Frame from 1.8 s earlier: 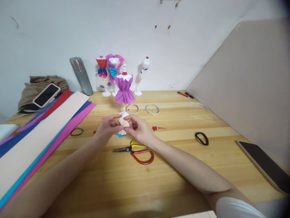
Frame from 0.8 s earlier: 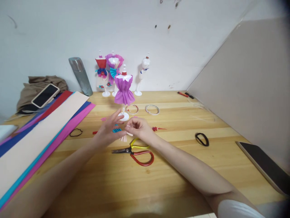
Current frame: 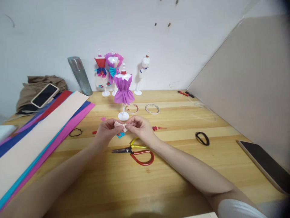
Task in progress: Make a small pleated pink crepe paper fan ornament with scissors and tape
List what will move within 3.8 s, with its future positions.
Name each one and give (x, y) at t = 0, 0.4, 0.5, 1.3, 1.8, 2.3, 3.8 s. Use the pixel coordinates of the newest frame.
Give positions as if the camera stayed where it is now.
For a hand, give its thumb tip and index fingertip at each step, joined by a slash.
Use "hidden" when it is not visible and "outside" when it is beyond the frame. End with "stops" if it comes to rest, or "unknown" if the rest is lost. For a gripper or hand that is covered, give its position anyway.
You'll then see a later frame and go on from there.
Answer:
left hand: (126, 127)/(124, 126) (126, 133)/(125, 135) (127, 132)/(124, 134) (124, 125)/(125, 127) (126, 131)/(126, 131) (126, 130)/(125, 131) (127, 133)/(128, 127)
right hand: (124, 126)/(127, 125) (124, 129)/(124, 131) (126, 128)/(127, 130) (124, 128)/(129, 131) (129, 126)/(130, 130) (125, 129)/(127, 129) (125, 126)/(129, 125)

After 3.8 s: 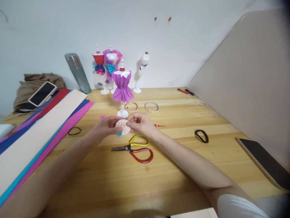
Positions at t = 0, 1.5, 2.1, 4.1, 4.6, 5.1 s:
pleated pale pink paper fan: (123, 127) (121, 132) (110, 119) hidden (108, 141) (106, 140)
white tape roll: (152, 107) (152, 107) (152, 107) (133, 116) (131, 119) (132, 122)
left hand: (126, 131)/(127, 125) (128, 132)/(122, 136) (116, 118)/(116, 121) (115, 132)/(113, 135) (109, 133)/(111, 134) (102, 137)/(106, 137)
right hand: (124, 125)/(128, 123) (152, 112)/(152, 114) (156, 107)/(153, 107) (144, 120)/(141, 119) (142, 125)/(141, 122) (143, 126)/(142, 125)

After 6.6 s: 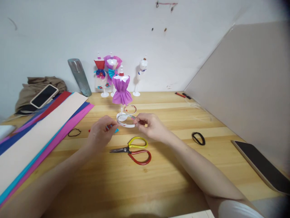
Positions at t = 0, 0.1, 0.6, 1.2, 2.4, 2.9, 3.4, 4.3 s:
white tape roll: (126, 121) (127, 121) (129, 125) (128, 122) (120, 117) stops
scissors with red and yellow handles: (130, 150) (130, 150) (130, 150) (130, 150) (133, 128) (132, 127) (131, 125) (128, 127)
left hand: (119, 125)/(118, 129) (119, 126)/(117, 130) (122, 130)/(120, 134) (122, 128)/(119, 132) (117, 121)/(114, 126) (116, 120)/(115, 124) (119, 122)/(117, 126) (120, 122)/(117, 127)
right hand: (138, 126)/(134, 127) (139, 125)/(135, 126) (140, 120)/(134, 119) (141, 111)/(144, 119) (141, 129)/(129, 135) (139, 123)/(129, 136) (136, 115)/(125, 131) (129, 127)/(124, 132)

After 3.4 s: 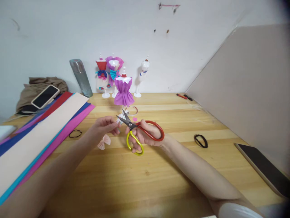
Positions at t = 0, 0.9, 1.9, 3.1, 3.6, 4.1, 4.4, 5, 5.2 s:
scissors with red and yellow handles: (133, 127) (130, 129) (133, 144) (135, 131) (133, 131) (136, 131) (137, 127) (134, 130) (133, 131)
right hand: (138, 117)/(126, 133) (132, 129)/(126, 133) (134, 159)/(133, 147) (133, 140)/(139, 137) (129, 141)/(138, 137) (133, 140)/(142, 137) (134, 133)/(137, 133) (132, 140)/(140, 137) (129, 140)/(137, 137)

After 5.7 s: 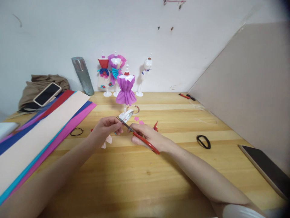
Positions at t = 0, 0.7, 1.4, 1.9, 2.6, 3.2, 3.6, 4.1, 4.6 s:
white tape roll: (127, 116) (128, 116) (127, 115) (122, 113) (128, 117) (137, 128) (150, 128) (156, 112) (154, 112)
scissors with red and yellow handles: (133, 131) (133, 130) (132, 130) (139, 144) (129, 152) stops
left hand: (125, 124)/(122, 129) (125, 124)/(122, 129) (124, 124)/(122, 128) (121, 119)/(119, 123) (125, 125)/(122, 131) (128, 134)/(125, 140) (127, 129)/(124, 136) stops
right hand: (128, 140)/(137, 137) (128, 141)/(132, 137) (127, 139)/(130, 137) (144, 150)/(139, 147) (147, 132)/(143, 134) (147, 123)/(140, 126) (158, 122)/(156, 126) (162, 117)/(156, 116) (160, 112)/(157, 113)

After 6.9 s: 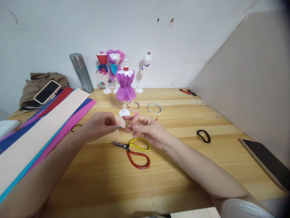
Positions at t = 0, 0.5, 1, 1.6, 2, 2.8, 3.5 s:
small strip of tape: (130, 125) (134, 118) (133, 122) (132, 124) (134, 124) (133, 139) (133, 133)
right hand: (130, 127)/(133, 128) (137, 120)/(139, 119) (135, 123)/(137, 123) (134, 124)/(137, 126) (136, 125)/(138, 127) (136, 136)/(136, 142) (134, 132)/(137, 138)

